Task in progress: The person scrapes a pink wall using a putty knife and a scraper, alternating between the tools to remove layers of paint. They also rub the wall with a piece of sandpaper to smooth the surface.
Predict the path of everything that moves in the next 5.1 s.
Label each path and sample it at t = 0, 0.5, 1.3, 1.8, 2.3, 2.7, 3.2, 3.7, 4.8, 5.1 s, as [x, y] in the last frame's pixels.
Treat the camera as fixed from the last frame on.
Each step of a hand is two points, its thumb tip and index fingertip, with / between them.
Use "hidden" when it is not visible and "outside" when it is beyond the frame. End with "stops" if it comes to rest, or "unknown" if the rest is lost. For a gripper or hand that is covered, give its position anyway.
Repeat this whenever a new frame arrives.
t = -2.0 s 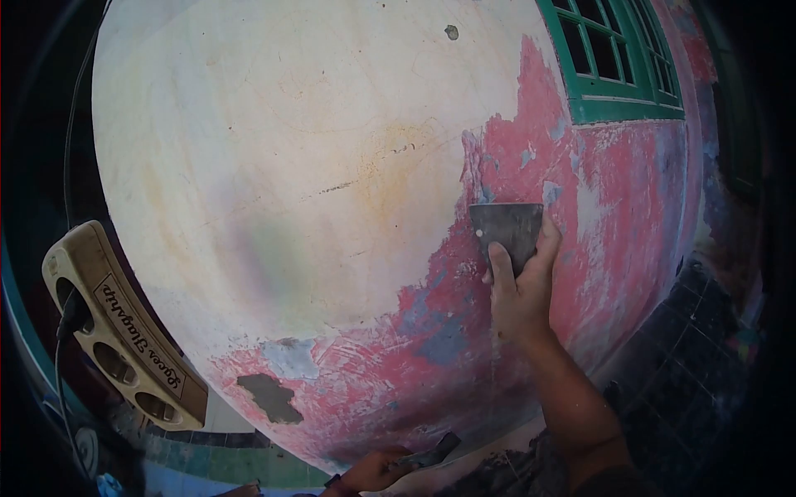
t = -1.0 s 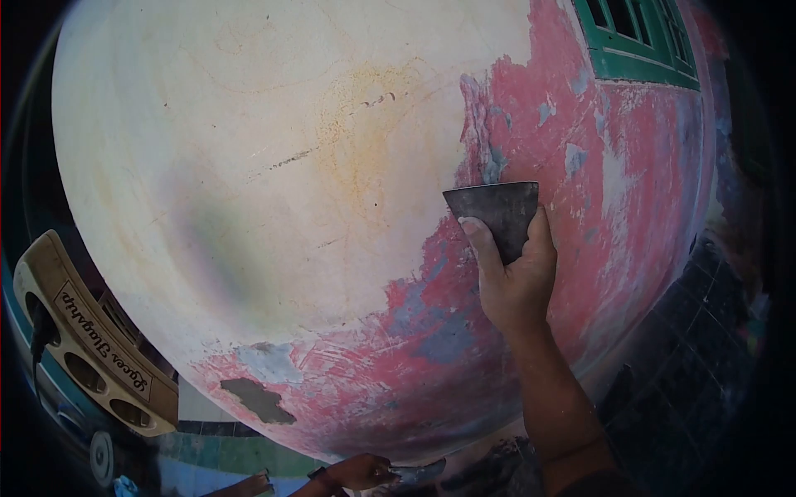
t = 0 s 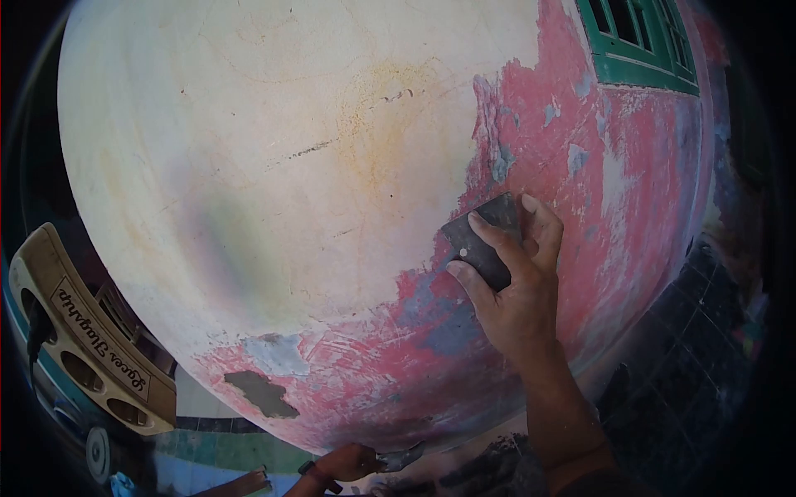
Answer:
dark metal putty knife: [485, 236] [487, 235] [480, 242] [477, 245] [477, 246] [480, 235] [479, 234] [477, 252] [483, 222] [483, 239]
left hand: [383, 468]/[375, 466] [380, 468]/[373, 467] [387, 471]/[380, 470] [378, 473]/[370, 470] [384, 477]/[373, 475] [382, 479]/[371, 477] [377, 469]/[368, 467] [384, 472]/[373, 472] [373, 468]/[368, 468] [365, 467]/[368, 462]
right hand: [462, 262]/[481, 217] [463, 263]/[465, 227] [458, 269]/[460, 233] [450, 268]/[460, 232] [452, 265]/[461, 231] [456, 259]/[465, 226] [456, 258]/[462, 225] [453, 274]/[459, 240] [458, 243]/[467, 209] [457, 258]/[467, 222]

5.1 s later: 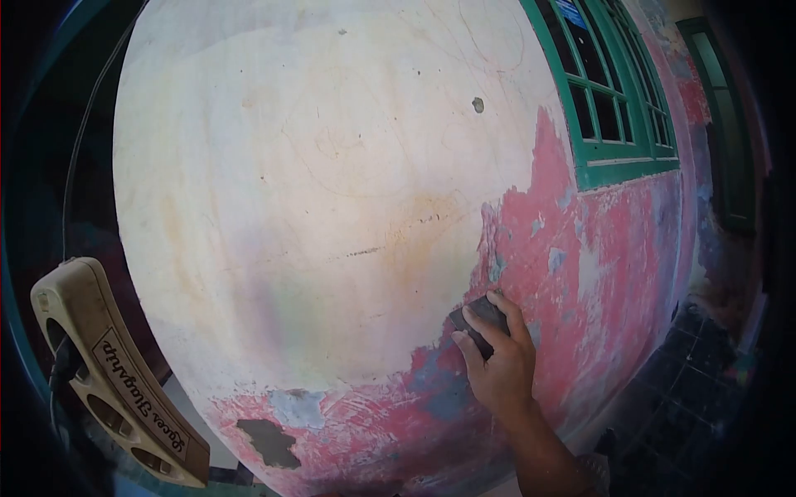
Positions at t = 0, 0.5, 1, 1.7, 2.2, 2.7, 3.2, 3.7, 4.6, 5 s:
dark metal putty knife: [480, 323] [481, 323] [475, 320] [464, 347] [467, 350] [467, 356] [465, 353] [465, 348] [462, 351] [460, 362]
right hand: [461, 337]/[469, 311] [463, 333]/[471, 309] [458, 336]/[466, 312] [447, 364]/[452, 343] [447, 368]/[453, 346] [446, 370]/[446, 348] [446, 371]/[448, 350] [446, 366]/[449, 346] [442, 368]/[443, 346] [443, 373]/[443, 352]

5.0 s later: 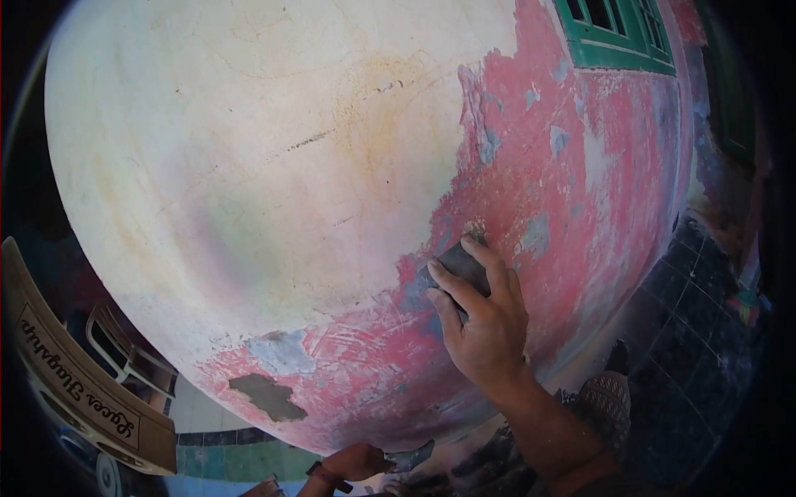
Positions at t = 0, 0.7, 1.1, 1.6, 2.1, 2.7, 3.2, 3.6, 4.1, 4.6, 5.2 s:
dark metal putty knife: [459, 271] [464, 242] [468, 252] [466, 240] [466, 226] [461, 234] [459, 250] [453, 238] [470, 246] [490, 199] [485, 185]
gray piece of sandpaper: [409, 458] [403, 459] [409, 457] [405, 458] [409, 457] [407, 458] [410, 456] [405, 456] [399, 459] [391, 457] [404, 455]
right hand: [439, 288]/[435, 261] [442, 267]/[443, 237] [446, 271]/[443, 243] [446, 266]/[445, 236] [445, 253]/[445, 223] [441, 263]/[441, 231] [438, 271]/[436, 240] [434, 267]/[432, 236] [448, 265]/[448, 237] [468, 222]/[470, 191] [465, 204]/[465, 175]

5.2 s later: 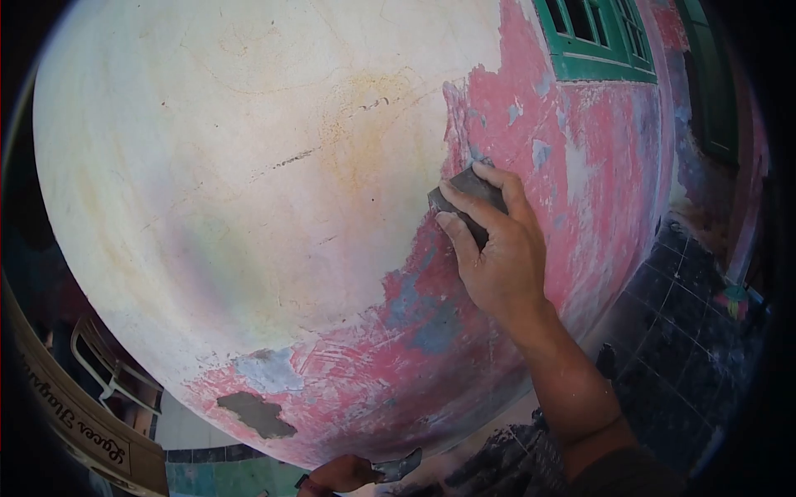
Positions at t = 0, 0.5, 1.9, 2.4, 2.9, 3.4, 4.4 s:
dark metal putty knife: [469, 201] [478, 208] [475, 217] [470, 180] [473, 174] [476, 201] [479, 173]
right hand: [449, 220]/[450, 191] [456, 224]/[457, 195] [455, 232]/[455, 205] [453, 202]/[452, 172] [457, 199]/[456, 169] [459, 213]/[457, 184] [462, 190]/[465, 163]

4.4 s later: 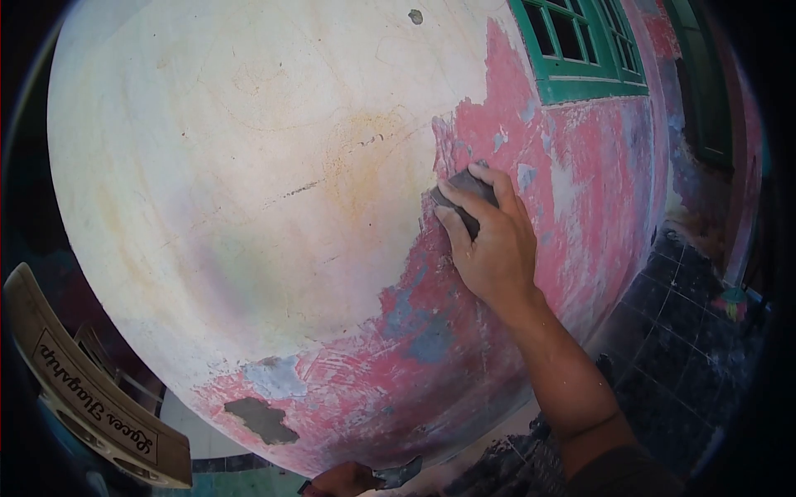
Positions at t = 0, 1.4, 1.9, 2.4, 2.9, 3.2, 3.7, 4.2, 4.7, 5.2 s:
dark metal putty knife: [464, 199] [469, 193] [468, 201] [466, 203] [465, 191] [463, 197] [464, 172] [477, 403] [478, 433] [490, 410]
gray piece of sandpaper: [397, 473] [402, 473] [402, 471] [399, 469] [404, 472] [404, 472] [405, 473] [420, 458] [456, 422] [458, 394]
left hand: [372, 481]/[380, 481] [384, 483]/[378, 478] [385, 484]/[381, 479] [381, 481]/[380, 476] [389, 482]/[385, 478] [392, 481]/[383, 483] [389, 480]/[388, 471] [395, 477]/[406, 460] [457, 435]/[462, 424] [442, 407]/[443, 391]
right hand: [449, 215]/[451, 190] [453, 210]/[455, 183] [452, 208]/[453, 181] [449, 217]/[451, 190] [447, 209]/[448, 183] [447, 214]/[446, 189] [446, 189]/[449, 161] [462, 421]/[462, 394] [469, 421]/[461, 421] [481, 420]/[475, 397]

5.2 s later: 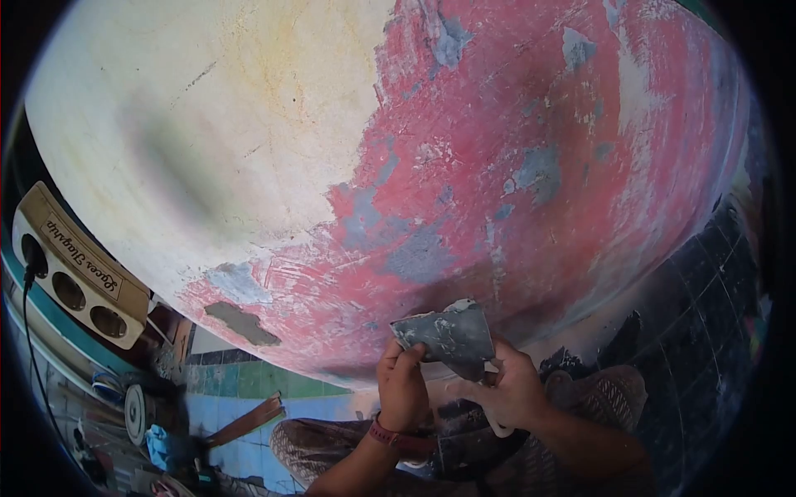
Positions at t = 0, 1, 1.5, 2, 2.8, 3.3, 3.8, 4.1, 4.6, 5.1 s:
dark metal putty knife: [470, 369] [507, 339] [489, 342] [485, 346] [454, 364] [490, 372] hidden hidden hidden hidden
gray piece of sandpaper: [443, 333] [215, 167] [420, 51] [105, 146] [253, 5] outside outside [399, 81] [366, 105] [346, 103]
left hand: [419, 344]/[426, 325] [229, 198]/[186, 131] [403, 113]/[428, 11] [85, 162]/[100, 135] [319, 36]/outside [317, 23]/outside [299, 24]/outside [392, 130]/[436, 27] [369, 154]/[399, 65] [349, 147]/[375, 52]
right hand: [453, 381]/[461, 344] [501, 365]/[498, 351] [488, 371]/[484, 357] [485, 375]/[480, 360] [450, 393]/[449, 378] [478, 392]/[478, 366] [509, 393]/[503, 370] [505, 391]/[502, 353] [502, 404]/[502, 362] [501, 399]/[501, 364]

